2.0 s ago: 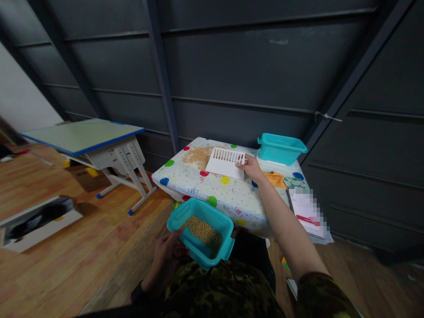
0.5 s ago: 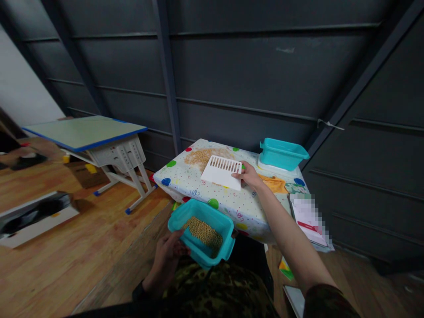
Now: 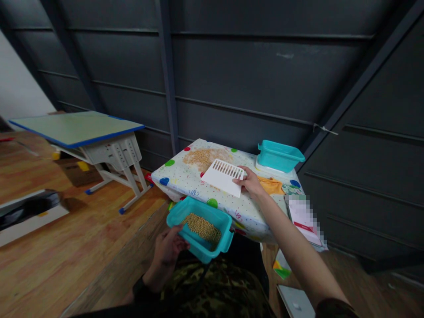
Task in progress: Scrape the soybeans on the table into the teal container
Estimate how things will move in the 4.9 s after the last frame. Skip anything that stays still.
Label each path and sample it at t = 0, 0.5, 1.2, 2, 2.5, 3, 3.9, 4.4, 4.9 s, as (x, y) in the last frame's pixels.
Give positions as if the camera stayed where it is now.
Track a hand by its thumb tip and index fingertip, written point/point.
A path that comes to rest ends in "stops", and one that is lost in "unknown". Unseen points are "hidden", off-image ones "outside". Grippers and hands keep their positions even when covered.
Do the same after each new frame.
white slotted plastic scraper: (224, 178) (223, 180) (218, 186) (219, 172) (223, 161) (220, 163) (218, 165) (215, 167) (214, 168)
right hand: (233, 182)/(235, 169) (231, 184)/(234, 171) (227, 190)/(229, 174) (228, 175)/(229, 162) (232, 165)/(235, 153) (227, 167)/(228, 153) (226, 169)/(226, 156) stops

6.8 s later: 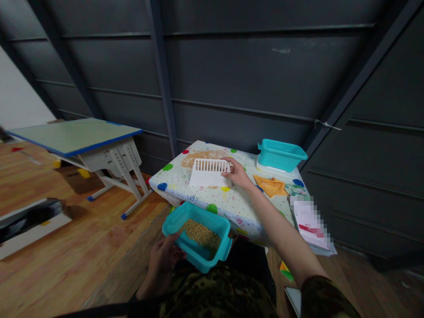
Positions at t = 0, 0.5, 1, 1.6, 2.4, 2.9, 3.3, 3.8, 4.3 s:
white slotted plastic scraper: (211, 172) (218, 173) (231, 179) (236, 189) (235, 193) (235, 194) (233, 194) (230, 193) (229, 196)
right hand: (222, 175)/(219, 161) (227, 175)/(226, 163) (240, 182)/(241, 168) (245, 192)/(249, 175) (243, 197)/(248, 180) (242, 197)/(247, 179) (241, 197)/(245, 178) (240, 195)/(243, 179) (238, 198)/(243, 183)

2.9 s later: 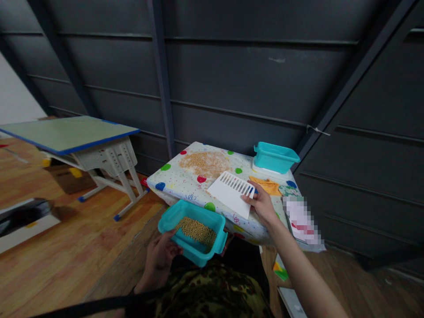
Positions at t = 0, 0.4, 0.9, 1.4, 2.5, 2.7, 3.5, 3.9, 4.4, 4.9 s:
white slotted plastic scraper: (231, 194) (230, 194) (227, 193) (226, 195) (229, 184) (228, 183) (219, 193) (232, 180) (231, 177) (229, 179)
left hand: (180, 229)/(174, 238) (180, 229)/(172, 237) (180, 229)/(171, 238) (181, 230)/(172, 236) (181, 229)/(172, 237) (180, 229)/(172, 237) (175, 227)/(166, 233) stops
right hand: (239, 196)/(243, 180) (238, 197)/(242, 179) (236, 195)/(240, 179) (235, 198)/(240, 184) (236, 186)/(241, 172) (235, 185)/(240, 171) (229, 196)/(231, 181) (240, 184)/(245, 170) (237, 180)/(241, 167) (237, 182)/(241, 170)

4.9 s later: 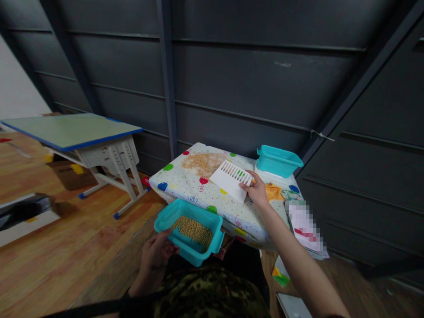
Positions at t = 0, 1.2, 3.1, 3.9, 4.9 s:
white slotted plastic scraper: (231, 181) (222, 184) (237, 179) (244, 188) (242, 189)
right hand: (239, 184)/(243, 172) (231, 187)/(233, 173) (243, 184)/(249, 173) (252, 191)/(258, 180) (251, 192)/(256, 179)

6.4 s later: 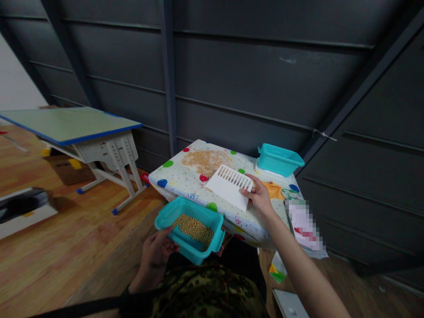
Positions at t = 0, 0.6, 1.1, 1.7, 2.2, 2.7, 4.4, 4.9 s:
white slotted plastic scraper: (230, 187) (225, 192) (221, 198) (228, 174) (224, 176) (223, 178) (229, 185) (225, 186)
right hand: (238, 190)/(243, 174) (234, 195)/(237, 180) (232, 199)/(236, 184) (236, 178)/(240, 164) (232, 180)/(235, 164) (231, 182)/(234, 166) (238, 188)/(241, 174) (234, 190)/(236, 173)

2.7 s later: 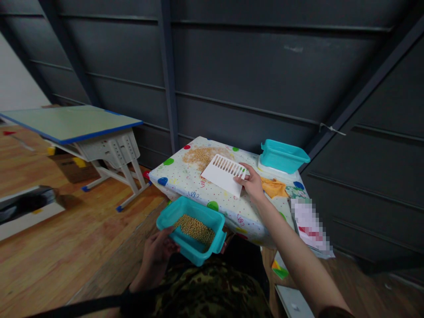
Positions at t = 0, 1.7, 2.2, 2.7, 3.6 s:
white slotted plastic scraper: (225, 175) (231, 182) (227, 184) (224, 185) (221, 190)
right hand: (232, 179)/(236, 163) (240, 185)/(243, 171) (236, 188)/(238, 170) (233, 190)/(237, 174) (231, 195)/(236, 179)

